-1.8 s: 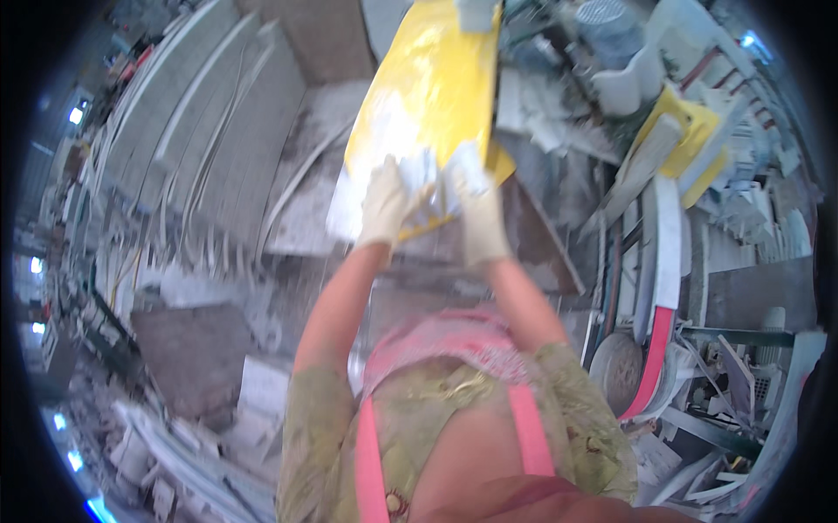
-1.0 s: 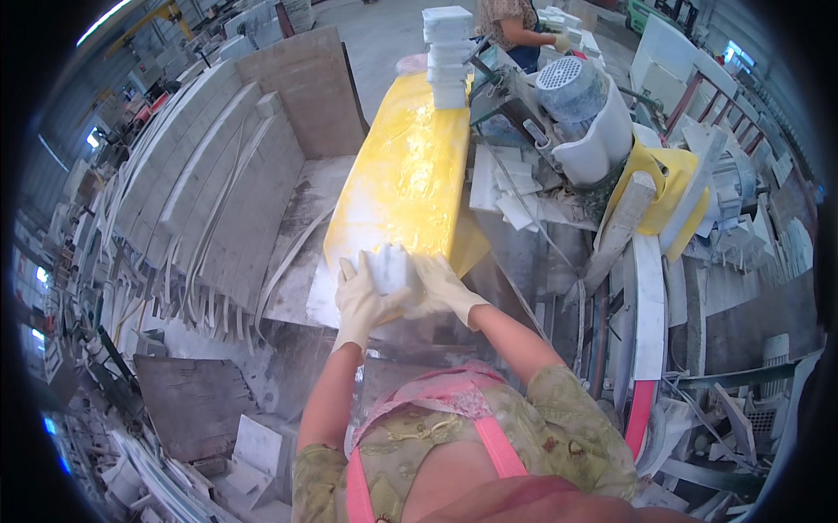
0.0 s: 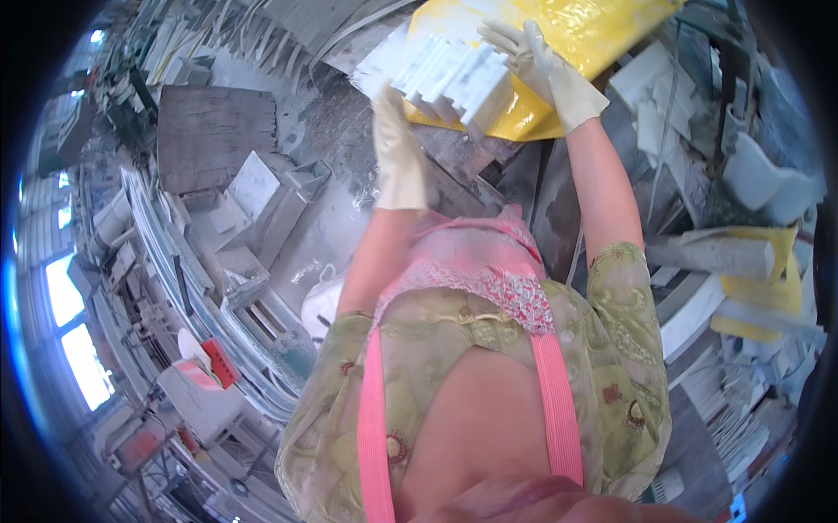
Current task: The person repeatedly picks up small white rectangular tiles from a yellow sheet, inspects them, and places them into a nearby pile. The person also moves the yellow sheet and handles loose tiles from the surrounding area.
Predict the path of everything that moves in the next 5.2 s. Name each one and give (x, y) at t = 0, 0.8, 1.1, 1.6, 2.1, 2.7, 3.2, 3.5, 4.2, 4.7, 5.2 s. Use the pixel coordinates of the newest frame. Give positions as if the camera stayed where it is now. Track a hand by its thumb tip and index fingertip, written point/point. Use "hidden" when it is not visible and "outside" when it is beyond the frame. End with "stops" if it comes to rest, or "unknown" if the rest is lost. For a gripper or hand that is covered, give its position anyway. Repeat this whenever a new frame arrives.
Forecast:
thick stack of white marble tiles: (452, 81) (456, 78) (458, 81) (457, 75) (457, 74) (447, 67) (422, 40) stops
small bunch of white tiles: hidden hidden hidden hidden hidden hidden hidden hidden hidden (592, 391) (610, 389)
left hand: (374, 94)/(385, 81) (419, 86)/(402, 81) (422, 87)/(406, 79) (417, 60)/(423, 45) (407, 35)/(422, 31) (424, 29)/(442, 25) (415, 4)/(438, 4) outside (548, 245)/(565, 231) (561, 275)/(567, 269) (511, 246)/(518, 236)
right hand: (534, 31)/(500, 23) (511, 29)/(465, 21) (505, 32)/(464, 27) (487, 44)/(475, 32) (500, 43)/(479, 33) (488, 52)/(488, 37) (465, 34)/(478, 25) (489, 47)/(499, 36) (552, 397)/(584, 408) (581, 383)/(610, 388) (609, 381)/(627, 389)

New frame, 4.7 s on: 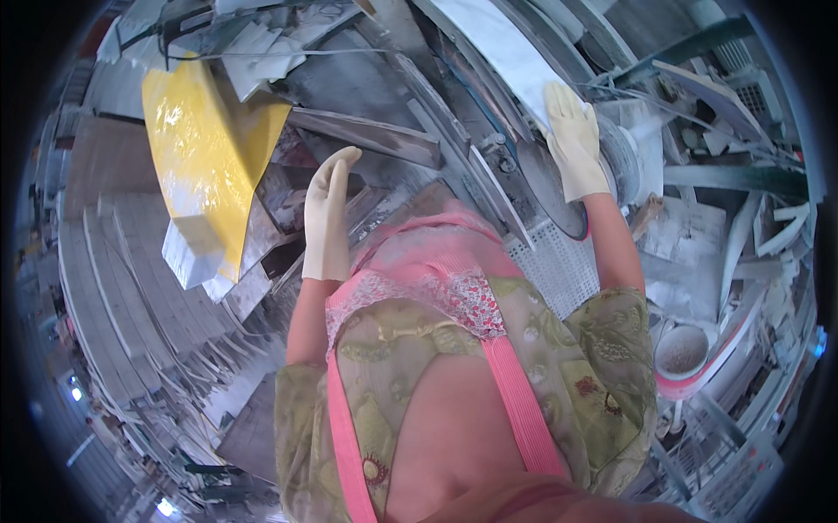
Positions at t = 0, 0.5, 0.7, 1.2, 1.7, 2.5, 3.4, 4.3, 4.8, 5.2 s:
small bunch of white tiles: (557, 111) (559, 88) (520, 66) (232, 197) (228, 199) (216, 227) (230, 216) (219, 213) (205, 263) (217, 404)
white square tile: hidden hidden hidden hidden hidden (515, 47) (414, 54) hidden hidden hidden
left hand: (341, 163)/(352, 153) (311, 212)/(322, 201) (297, 225)/(306, 209) (233, 193)/(237, 196) (227, 198)/(235, 197) (226, 213)/(222, 208) (227, 214)/(236, 228) (236, 207)/(238, 225) (206, 280)/(209, 278) (216, 414)/(221, 400)
right hand: (547, 126)/(552, 88) (546, 90)/(559, 66) (510, 56)/(517, 52) (262, 221)/(260, 192) (519, 81)/(515, 45) (510, 59)/(507, 34) (399, 43)/(408, 36) (251, 226)/(240, 203) (206, 184)/(205, 185) (187, 343)/(190, 342)

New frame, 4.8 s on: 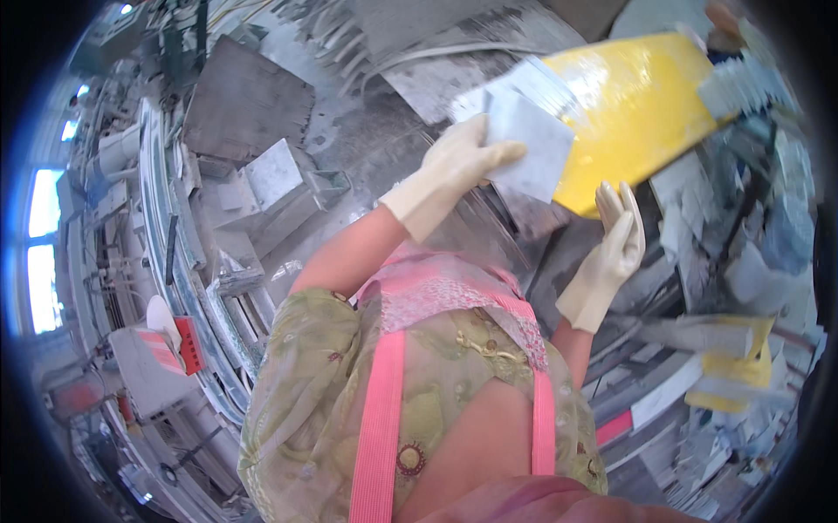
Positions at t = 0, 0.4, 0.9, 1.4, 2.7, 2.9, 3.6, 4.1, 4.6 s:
small bunch of white tiles: (528, 144) (300, 75) outside outside outside outside outside stops
left hand: (511, 149)/(500, 131) (286, 73)/(305, 77) outside outside outside outside outside stops
right hand: (626, 210)/(618, 187) (407, 64)/(402, 60) (421, 48)/(421, 51) (413, 22)/(412, 26) outside outside outside outside outside

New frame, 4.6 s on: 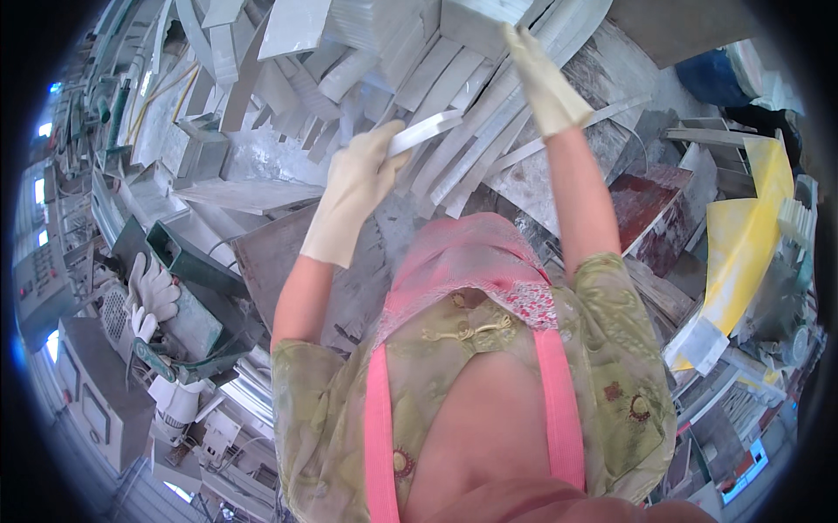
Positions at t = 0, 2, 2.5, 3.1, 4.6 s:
small bunch of white tiles: (424, 132) (452, 165) (443, 163) (446, 116) (451, 73)
left hand: (403, 153)/(402, 129) (446, 182)/(460, 176) (435, 181)/(452, 175) (439, 134)/(455, 130) (411, 146)/(424, 147)
right hand: (500, 42)/(515, 21) (460, 17)/(478, 20) (460, 19)/(477, 21) (475, 12)/outside (544, 101)/(538, 91)

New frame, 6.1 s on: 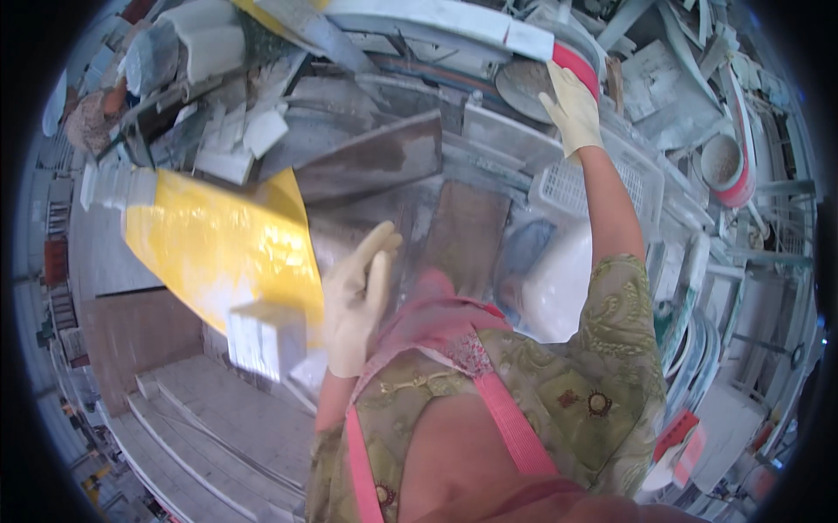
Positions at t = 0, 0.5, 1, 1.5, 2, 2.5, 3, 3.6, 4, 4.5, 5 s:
small bunch of white tiles: (530, 41) (527, 24) (501, 39) (498, 7) (274, 232) (294, 293) (290, 306) (279, 286) (268, 261) (271, 262) (289, 281)
white square tile: hidden hidden hidden hidden hidden hidden (468, 24) (432, 15) (324, 110) hidden hidden
left hand: (380, 254)/(382, 231) (388, 128)/(391, 125) (420, 83)/(423, 83) (414, 100)/(418, 101) (286, 252)/(294, 253) (287, 280)/(280, 284) (281, 294)/(270, 297) (293, 276)/(295, 294) (272, 258)/(284, 268) (272, 252)/(272, 271) (273, 269)/(264, 297)
right hand: (542, 99)/(549, 67) (528, 35)/(534, 21) (516, 53)/(497, 23) (506, 18)/(514, 11) (269, 244)/(272, 234) (412, 85)/(381, 74) (475, 29)/(457, 12) (448, 24)/(418, 11) (320, 91)/(316, 103) (324, 272)/(278, 258) (369, 20)/(366, 6)

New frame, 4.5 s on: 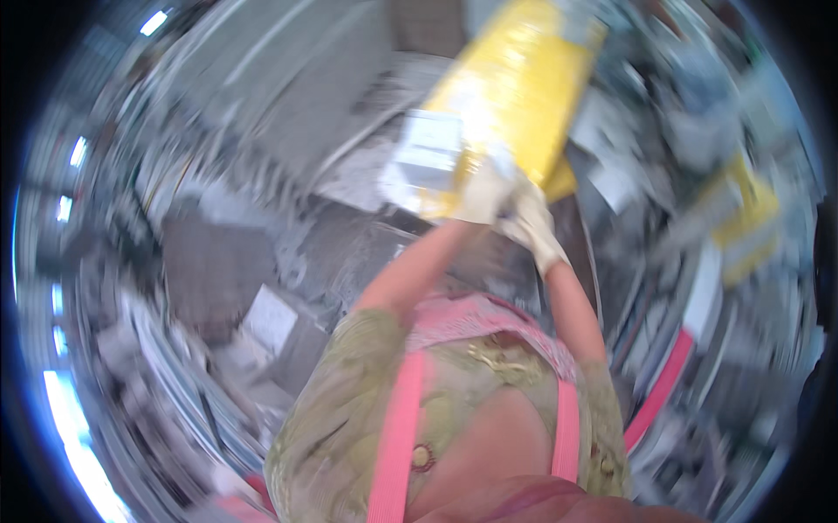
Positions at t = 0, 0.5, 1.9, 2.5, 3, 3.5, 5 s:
small bunch of white tiles: (501, 165) (484, 177) (481, 171) (474, 169) (478, 173) (498, 164) (493, 169)
white square tile: hidden hidden (668, 357) (683, 334) (683, 323) (625, 221) hidden
white square tile: hidden hidden hidden hidden hidden (708, 292) (663, 352)
left hand: (510, 168)/(490, 159) (496, 167)/(468, 149) (491, 164)/(464, 145) (486, 159)/(469, 143) (488, 164)/(468, 149) (518, 168)/(485, 161) (506, 165)/(477, 137)
right hand: (488, 217)/(505, 174) (691, 276)/(703, 273) (646, 379)/(673, 344) (669, 345)/(690, 330) (670, 335)/(691, 312) (637, 227)/(624, 223) (660, 340)/(676, 332)

